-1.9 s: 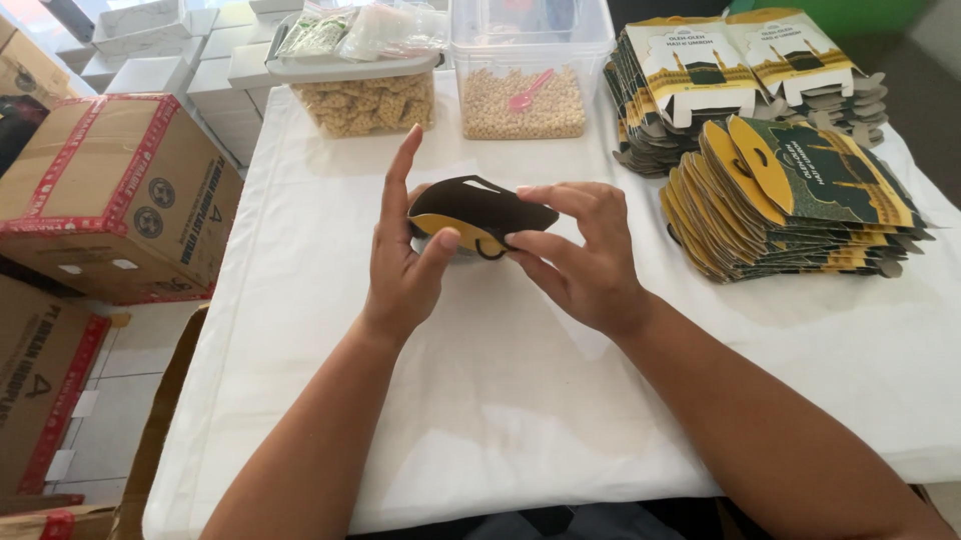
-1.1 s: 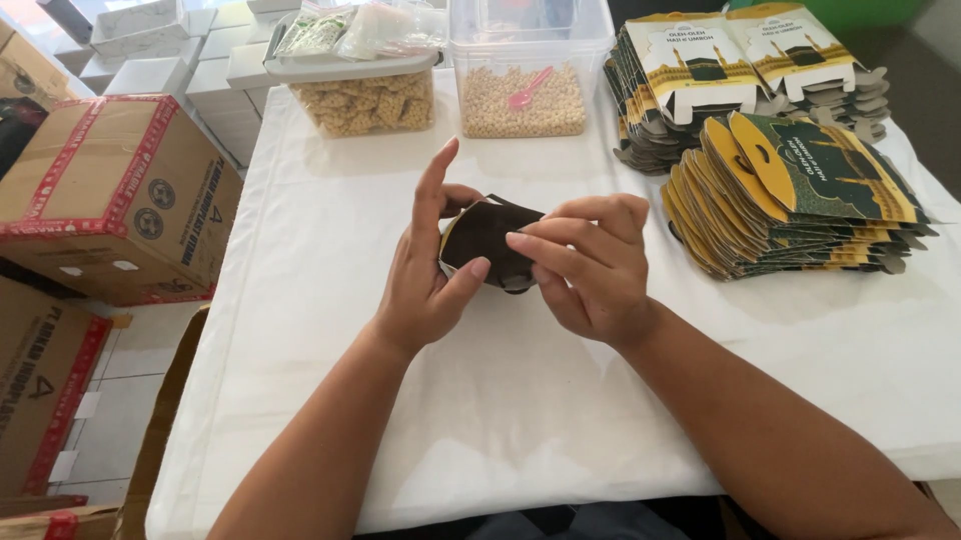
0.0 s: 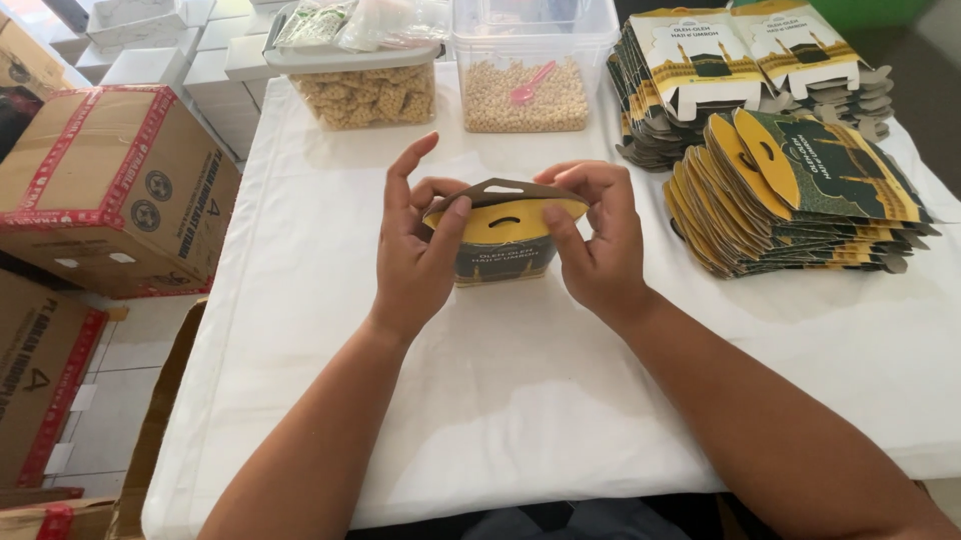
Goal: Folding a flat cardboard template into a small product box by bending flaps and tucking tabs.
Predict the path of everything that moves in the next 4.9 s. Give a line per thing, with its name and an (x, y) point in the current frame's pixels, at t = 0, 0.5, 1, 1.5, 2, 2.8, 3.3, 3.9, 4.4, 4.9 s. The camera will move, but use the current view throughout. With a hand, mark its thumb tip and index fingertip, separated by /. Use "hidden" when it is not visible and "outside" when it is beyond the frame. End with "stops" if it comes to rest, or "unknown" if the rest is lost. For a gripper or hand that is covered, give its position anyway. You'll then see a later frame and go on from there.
green and yellow cardboard gift box: (503, 235) (499, 231) (499, 233) (496, 241) (500, 242) (505, 249) (492, 202) (434, 216) (69, 309) (187, 497)
left hand: (461, 206)/(432, 141) (479, 214)/(469, 199) (476, 218)/(463, 200) (473, 221)/(466, 218) (473, 223)/(442, 222) (468, 238)/(470, 157) (493, 232)/(439, 163) (437, 272)/(388, 200) (54, 351)/(12, 329) (160, 503)/(125, 487)
right hand: (549, 204)/(563, 186) (528, 217)/(527, 180) (528, 219)/(527, 178) (517, 234)/(542, 211) (538, 225)/(520, 202) (549, 230)/(512, 184) (519, 203)/(518, 188) (499, 291)/(501, 243) (506, 288)/(491, 251) (508, 294)/(495, 252)

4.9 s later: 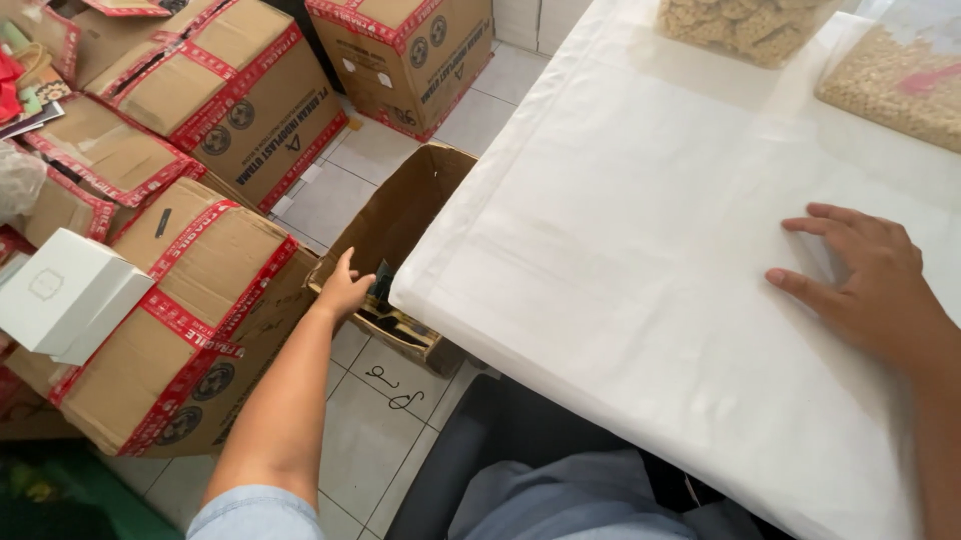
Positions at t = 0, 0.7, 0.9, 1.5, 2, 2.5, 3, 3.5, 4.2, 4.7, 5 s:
left hand: (370, 274)/(350, 249) (825, 193)/(865, 145) (826, 258)/(856, 192) (785, 245)/(794, 202) (790, 241)/(804, 197) (795, 161)/(821, 148) (839, 191)/(835, 89) (866, 251)/(833, 77) (864, 246)/(900, 178) (866, 210)/(897, 201) (873, 186)/(880, 181)
right hand: (778, 276)/(786, 228) (817, 260)/(853, 215) outside outside outside (924, 189)/(950, 196) outside (827, 249)/(943, 134) (919, 225)/outside (890, 223)/(912, 183) (957, 219)/(939, 193)

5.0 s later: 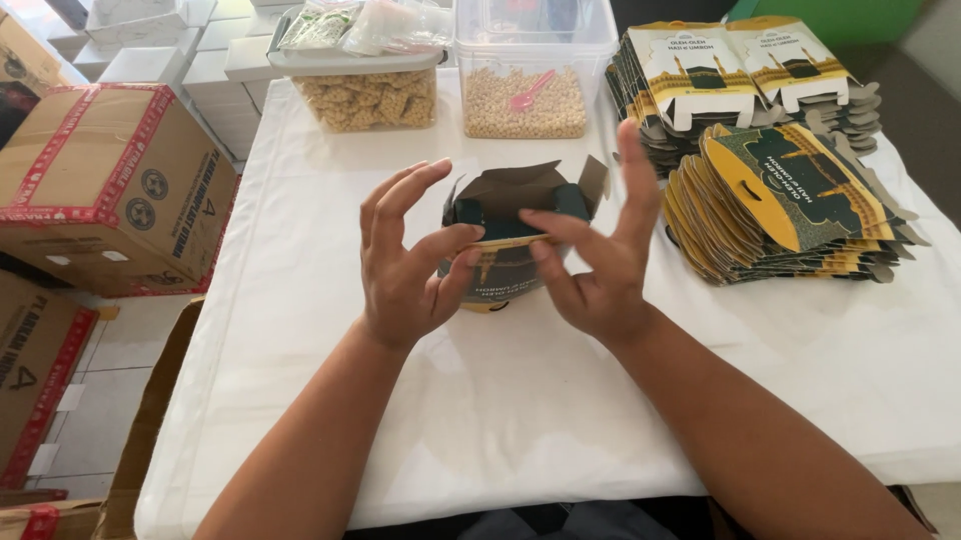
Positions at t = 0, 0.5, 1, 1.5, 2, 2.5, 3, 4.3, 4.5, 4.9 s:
green and yellow cardboard gift box: (510, 237) (503, 233) (489, 227) (497, 228) (497, 227) (495, 225) (495, 233) (512, 225) (503, 225) (499, 224)
left hand: (465, 245)/(476, 232) (451, 228)/(456, 221) (475, 244)/(491, 201) (498, 266)/(488, 219) (485, 264)/(487, 249) (486, 258)/(489, 247) (440, 240)/(396, 152) (519, 282)/(521, 264) (515, 280)/(515, 264) (501, 272)/(499, 264)
right hand: (539, 234)/(523, 218) (560, 225)/(537, 205) (532, 263)/(536, 234) (514, 276)/(525, 235) (507, 268)/(496, 245) (513, 270)/(506, 243) (515, 269)/(555, 232) (556, 261)/(560, 207) (538, 272)/(532, 252) (527, 271)/(524, 258)

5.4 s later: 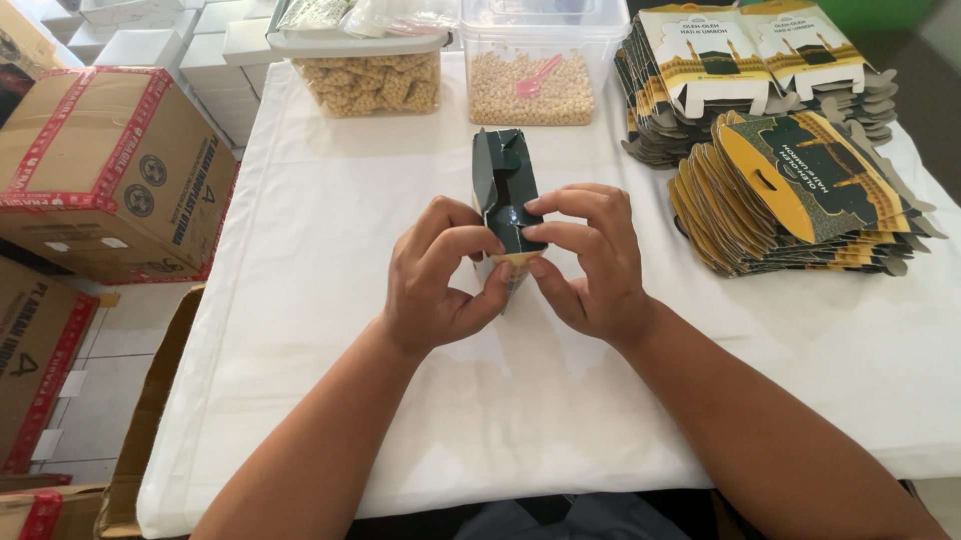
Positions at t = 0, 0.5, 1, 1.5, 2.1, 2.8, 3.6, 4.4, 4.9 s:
green and yellow cardboard gift box: (506, 210) (516, 202) (526, 200) (527, 202) (534, 210) (520, 216) (506, 219) (501, 217) (482, 213)
left hand: (507, 260)/(501, 248) (508, 230)/(474, 189) (504, 221)/(484, 195) (513, 234)/(517, 208) (524, 251)/(512, 219) (500, 235)/(514, 201) (494, 236)/(514, 217) (519, 247)/(508, 237) (495, 225)/(487, 233)
right hand: (531, 265)/(529, 238) (536, 296)/(532, 230) (551, 236)/(545, 217) (522, 230)/(522, 207) (535, 223)/(547, 244) (538, 235)/(532, 196) (527, 230)/(523, 204) (520, 244)/(514, 201) (510, 244)/(509, 210)

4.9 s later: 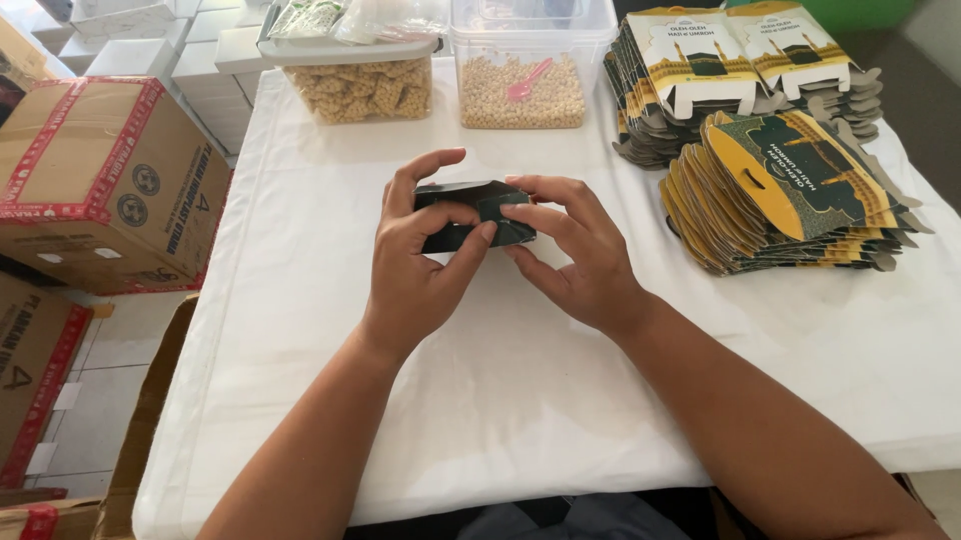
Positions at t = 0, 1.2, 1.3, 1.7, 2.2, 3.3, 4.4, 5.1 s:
green and yellow cardboard gift box: (475, 216) (487, 196) (485, 196) (475, 206) (490, 204) (520, 222) (521, 225) (509, 224)
left hand: (488, 227)/(480, 235) (457, 204)/(438, 181) (452, 204)/(436, 181) (443, 195)/(400, 158) (513, 271)/(442, 132) (538, 292)/(507, 235) (542, 300)/(512, 228) (496, 246)/(468, 161)
right hand: (503, 246)/(501, 213) (542, 214)/(543, 178) (539, 214)/(542, 178) (510, 251)/(569, 162) (512, 299)/(520, 227) (515, 251)/(548, 173) (529, 238)/(548, 169) (523, 256)/(541, 183)

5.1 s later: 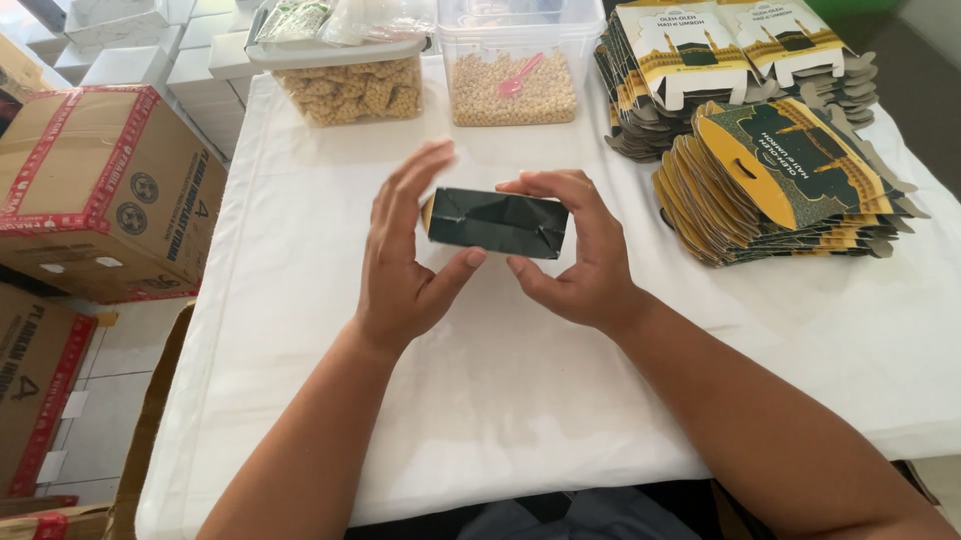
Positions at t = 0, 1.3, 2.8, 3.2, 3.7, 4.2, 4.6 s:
green and yellow cardboard gift box: (495, 222) (501, 223) (469, 207) (469, 209) (477, 223) (471, 210) (482, 223)
left hand: (482, 244)/(452, 160) (503, 284)/(469, 219) (529, 282)/(423, 138) (514, 261)/(427, 144) (493, 252)/(469, 158) (518, 263)/(443, 148) (448, 219)/(448, 155)
right hand: (511, 253)/(526, 179) (512, 268)/(538, 209) (523, 207)/(492, 182) (544, 187)/(537, 189) (537, 218)/(535, 217) (531, 234)/(521, 208) (527, 210)/(522, 176)

